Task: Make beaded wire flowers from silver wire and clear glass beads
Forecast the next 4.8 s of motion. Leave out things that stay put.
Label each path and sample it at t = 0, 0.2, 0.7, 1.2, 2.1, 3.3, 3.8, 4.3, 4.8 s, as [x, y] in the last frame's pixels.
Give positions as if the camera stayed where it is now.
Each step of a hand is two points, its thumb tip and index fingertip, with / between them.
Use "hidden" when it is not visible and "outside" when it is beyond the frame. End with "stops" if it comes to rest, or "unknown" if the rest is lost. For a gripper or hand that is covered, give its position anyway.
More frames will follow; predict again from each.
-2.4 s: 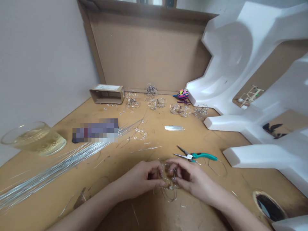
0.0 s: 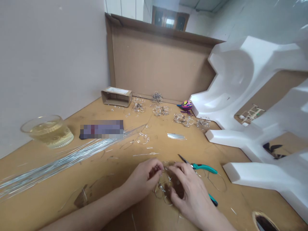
beaded wire flower: [165, 185] [164, 182] [167, 184] [171, 193] [173, 193] [173, 180] [176, 171] [177, 175] [176, 174]
left hand: [160, 171]/[163, 173] [159, 168]/[162, 170] [171, 211]/[166, 157] [180, 218]/[180, 174] outside/[175, 167] [173, 213]/[170, 159] [163, 174]/[167, 159] [164, 185]/[175, 172] [159, 181]/[173, 173]
right hand: [176, 186]/[168, 169] [178, 186]/[167, 169] [180, 180]/[169, 175] [183, 190]/[175, 185] [170, 225]/[179, 158] [165, 199]/[180, 151] [169, 184]/[181, 149] [169, 183]/[179, 150] [169, 187]/[179, 150]

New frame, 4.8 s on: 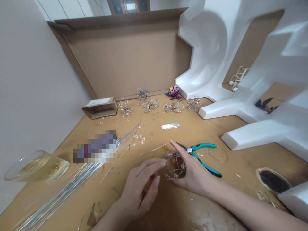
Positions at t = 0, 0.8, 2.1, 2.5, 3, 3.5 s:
beaded wire flower: [175, 165] [175, 164] [174, 178] [177, 168] [179, 160] [172, 171]
left hand: [157, 179]/[167, 167] [152, 165]/[157, 160] [161, 179]/[169, 160] [174, 203]/[174, 162] [186, 230]/[183, 174] [183, 195]/[163, 152]
right hand: [171, 179]/[172, 141] [171, 180]/[173, 140] [175, 204]/[167, 147] [172, 185]/[173, 140] [173, 176]/[177, 137] [166, 194]/[174, 141]

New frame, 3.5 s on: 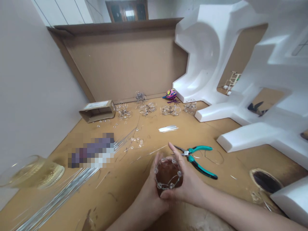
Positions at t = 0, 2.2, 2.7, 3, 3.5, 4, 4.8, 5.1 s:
beaded wire flower: [168, 173] [161, 172] [161, 172] [161, 173] [169, 187] [178, 217] [171, 182] [172, 164]
left hand: [179, 198]/[160, 154] [174, 193]/[168, 170] unknown
right hand: [163, 197]/[171, 143] [172, 201]/[172, 146] [169, 182]/[161, 169] [171, 183]/[163, 182] [179, 158]/[169, 156] [169, 198]/[167, 193] [173, 164]/[170, 166] [177, 151]/[177, 154]

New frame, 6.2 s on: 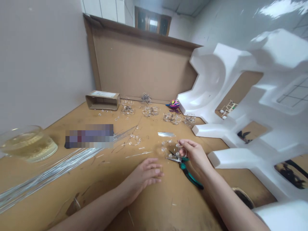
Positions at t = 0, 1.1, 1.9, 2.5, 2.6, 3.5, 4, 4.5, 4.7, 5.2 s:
beaded wire flower: [172, 150] [161, 123] stops
long silver wire: hidden hidden hidden [125, 136] [120, 135] [148, 133] [138, 104] [149, 116] [154, 113] [155, 108]
short silver metal piece: hidden hidden [167, 134] [177, 131] [180, 131] [173, 122] [173, 116] [180, 107] [182, 106] [190, 106]
left hand: [161, 169]/[158, 160] [158, 170]/[158, 167] [134, 151]/[133, 158] [123, 143]/[124, 148] [117, 140]/[119, 143] [153, 142]/[156, 141] [152, 97]/[151, 94] [161, 112]/[163, 108] [160, 113]/[162, 109] [155, 110]/[159, 104]

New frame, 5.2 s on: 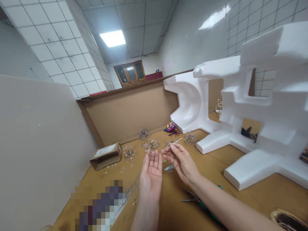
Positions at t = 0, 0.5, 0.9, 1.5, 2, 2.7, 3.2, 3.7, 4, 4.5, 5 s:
green-handled pliers: [199, 199] [199, 199] [199, 199] [199, 199] [199, 199] [200, 198] [199, 179] [194, 173] [193, 173] [194, 169] [188, 155]
long silver wire: [147, 157] [147, 157] [153, 160] [162, 168] [160, 163] [158, 161] [161, 160] stops
short silver metal piece: [174, 143] [173, 140] [171, 151] [169, 160] [165, 162] [162, 160] [165, 160] [168, 161] [168, 161] [167, 160] [164, 159]
left hand: [148, 158]/[149, 151] [149, 157]/[149, 154] [153, 157]/[154, 162] [163, 164]/[158, 173] [159, 161]/[161, 165] [159, 161]/[163, 159] [161, 160]/[166, 161] [167, 161]/[169, 164] [167, 161]/[169, 164] [168, 161]/[170, 165] [165, 160]/[168, 163]
right hand: [172, 147]/[170, 146] [175, 144]/[171, 143] [174, 151]/[181, 160] [175, 160]/[187, 166] [175, 150]/[174, 155] outside/[201, 191] [214, 195]/[200, 183] [207, 192]/[190, 178] [207, 192]/[189, 179] [206, 185]/[196, 178] [201, 161]/[185, 146]

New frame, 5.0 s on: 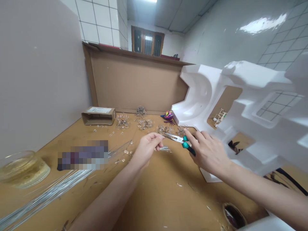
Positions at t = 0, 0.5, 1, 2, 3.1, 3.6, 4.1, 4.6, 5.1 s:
green-handled pliers: [183, 141] [198, 143] [193, 153] [194, 178] [202, 171] [188, 179] [176, 184] stops
long silver wire: [160, 137] [157, 131] [160, 132] [170, 159] [176, 146] [165, 140] [161, 157] [167, 146] [172, 154]
short silver metal piece: [163, 135] [160, 131] [163, 131] [168, 147] [178, 151] [168, 141] [171, 145] [178, 151] [189, 147]
left hand: [164, 136]/[165, 140] [159, 131]/[161, 133] [160, 132]/[163, 133] [165, 145]/[166, 154] [175, 151]/[178, 153] [168, 140]/[166, 140] [171, 144]/[167, 145] [171, 141]/[168, 141] [168, 138]/[170, 143]
right hand: [192, 149]/[184, 132] [205, 156]/[191, 148] [204, 167]/[188, 164] [215, 195]/[207, 191] [219, 191]/[197, 193] unknown

